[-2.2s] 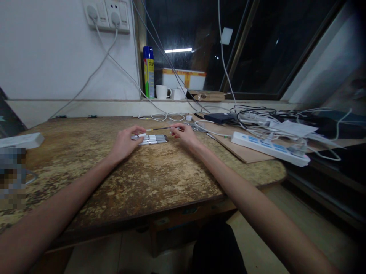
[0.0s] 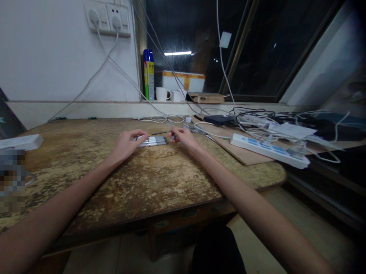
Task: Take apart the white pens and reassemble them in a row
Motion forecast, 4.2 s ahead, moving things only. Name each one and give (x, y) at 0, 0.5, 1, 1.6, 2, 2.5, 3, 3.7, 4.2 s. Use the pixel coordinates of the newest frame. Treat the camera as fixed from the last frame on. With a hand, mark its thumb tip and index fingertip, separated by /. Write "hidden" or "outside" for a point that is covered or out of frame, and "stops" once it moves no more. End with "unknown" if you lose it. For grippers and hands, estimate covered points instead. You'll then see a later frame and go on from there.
grey pen grip section: (174, 137) (174, 136) (173, 135) (176, 132) (174, 135) (172, 138) (175, 136) (170, 141) (166, 144)
left hand: (150, 136)/(150, 138) (150, 135)/(149, 137) (147, 134)/(146, 135) (146, 134)/(146, 135) (147, 135)/(146, 136) (148, 136)/(147, 136) (147, 136)/(145, 135) (150, 138)/(151, 137) (154, 142)/(154, 140)
right hand: (171, 128)/(169, 136) (173, 128)/(171, 135) (171, 129)/(169, 135) (167, 133)/(168, 133) (167, 131)/(168, 134) (169, 131)/(169, 137) (171, 128)/(172, 136) (164, 133)/(165, 141) (161, 135)/(163, 144)

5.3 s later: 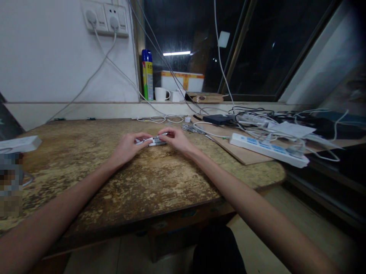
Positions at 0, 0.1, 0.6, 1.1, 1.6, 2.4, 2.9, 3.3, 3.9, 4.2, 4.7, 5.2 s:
white pen with grey grip: (148, 140) (149, 140) (150, 142) (150, 141) (150, 142) (150, 142) (152, 141) (153, 142) (150, 144) (160, 132) (178, 130) (180, 128)
left hand: (153, 140)/(154, 141) (153, 141)/(155, 141) (155, 143)/(157, 142) (154, 144)/(156, 141) (154, 143)/(156, 141) (155, 143)/(158, 141) (156, 142)/(157, 142) (156, 143)/(157, 142) (155, 136)/(157, 142) (151, 131)/(155, 139) (145, 132)/(150, 141) (147, 135)/(150, 144)
right hand: (159, 137)/(159, 136) (158, 138)/(158, 137) (158, 135)/(157, 138) (160, 137)/(157, 136) (159, 139)/(156, 138) (158, 139)/(156, 139) (160, 140)/(156, 138) (162, 138)/(158, 137) (155, 132)/(154, 134) (166, 120)/(164, 124) (188, 110)/(186, 118) (190, 110)/(189, 116)

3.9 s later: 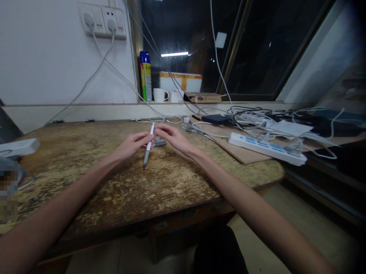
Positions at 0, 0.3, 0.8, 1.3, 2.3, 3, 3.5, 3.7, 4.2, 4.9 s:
white pen with grey grip: (149, 145) (159, 133) (177, 131) (179, 129) (178, 129) (179, 129) (180, 128) (180, 128) (178, 129) (157, 133)
left hand: (154, 137)/(156, 143) (150, 133)/(154, 140) (144, 133)/(149, 142) (146, 136)/(150, 145) (149, 138)/(152, 148) (149, 139)/(152, 149) (149, 139)/(152, 149) (149, 140)/(152, 149) (149, 139)/(152, 150) (152, 136)/(154, 133)
right hand: (154, 133)/(153, 135) (164, 121)/(163, 125) (186, 111)/(185, 119) (189, 111)/(187, 117) (189, 110)/(186, 115) (191, 109)/(187, 114) (191, 110)/(188, 114) (192, 109)/(187, 114) (190, 110)/(187, 114) (157, 134)/(159, 132)

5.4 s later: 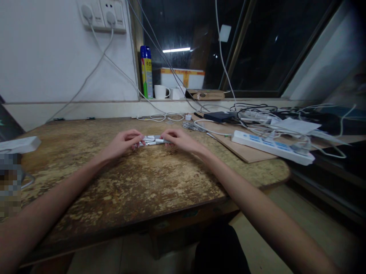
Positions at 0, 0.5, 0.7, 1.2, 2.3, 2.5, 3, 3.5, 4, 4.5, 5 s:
white pen with grey grip: (153, 141) (149, 156) (149, 158) (153, 159) stops
left hand: (145, 138)/(145, 141) (138, 160)/(140, 157) (138, 163)/(139, 161) (138, 146)/(139, 144) (149, 142)/(151, 142) (148, 142)/(151, 140) (148, 139)/(148, 142) (147, 137)/(147, 146) (144, 138)/(144, 146) (146, 137)/(147, 146) (148, 140)/(149, 146)
right hand: (161, 137)/(161, 142) (159, 159)/(159, 158) (159, 161)/(158, 160) (168, 141)/(165, 141) (164, 142)/(162, 140) (164, 139)/(162, 139) (165, 139)/(162, 139) (169, 139)/(164, 138) (157, 141)/(157, 142) (154, 141)/(154, 142) (154, 141)/(154, 143)

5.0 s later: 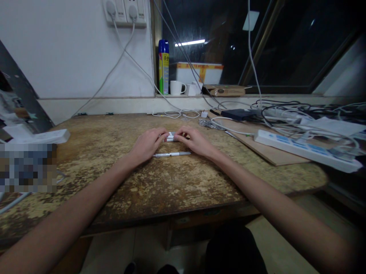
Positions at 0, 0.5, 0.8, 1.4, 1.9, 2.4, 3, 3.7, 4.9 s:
white pen with grey grip: (171, 134) (171, 134) (171, 134) (170, 134) (169, 135) (163, 134) (161, 133) (154, 131) (157, 131)
grey pen grip section: hidden hidden hidden hidden (181, 132) (187, 127) (185, 134) (189, 129) (193, 130)
left hand: (168, 135)/(168, 141) (167, 134)/(166, 142) (167, 134)/(166, 142) (165, 132)/(163, 144) (165, 131)/(165, 144) (166, 136)/(173, 132) (161, 135)/(171, 132) (156, 132)/(161, 129) (158, 132)/(164, 130)
right hand: (175, 137)/(174, 139) (176, 135)/(176, 138) (175, 137)/(174, 136) (176, 136)/(174, 133) (178, 135)/(178, 133) (182, 129)/(180, 127) (181, 128)/(180, 133) (186, 124)/(186, 126) (190, 122)/(189, 129)

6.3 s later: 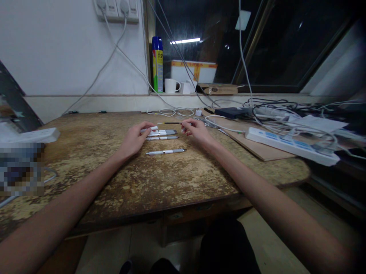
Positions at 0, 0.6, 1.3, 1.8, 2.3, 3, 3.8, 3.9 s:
white pen with grey grip: (151, 129) (151, 129) (155, 132) (157, 133) (154, 132) (155, 132) (161, 135) (161, 135)
grey pen grip section: (186, 129) (187, 131) (181, 133) (180, 133) (180, 125) (177, 126) hidden hidden
left hand: (152, 129)/(156, 128) (153, 129)/(157, 129) (159, 132)/(163, 130) (161, 134)/(164, 132) (158, 131)/(161, 130) (160, 132)/(163, 132) (163, 136)/(167, 134) (163, 135)/(166, 134)
right hand: (181, 122)/(181, 126) (182, 120)/(183, 130) (176, 125)/(177, 131) (173, 127)/(175, 134) (182, 124)/(180, 123) (179, 126)/(178, 124) (172, 128)/(170, 132) (173, 127)/(170, 133)

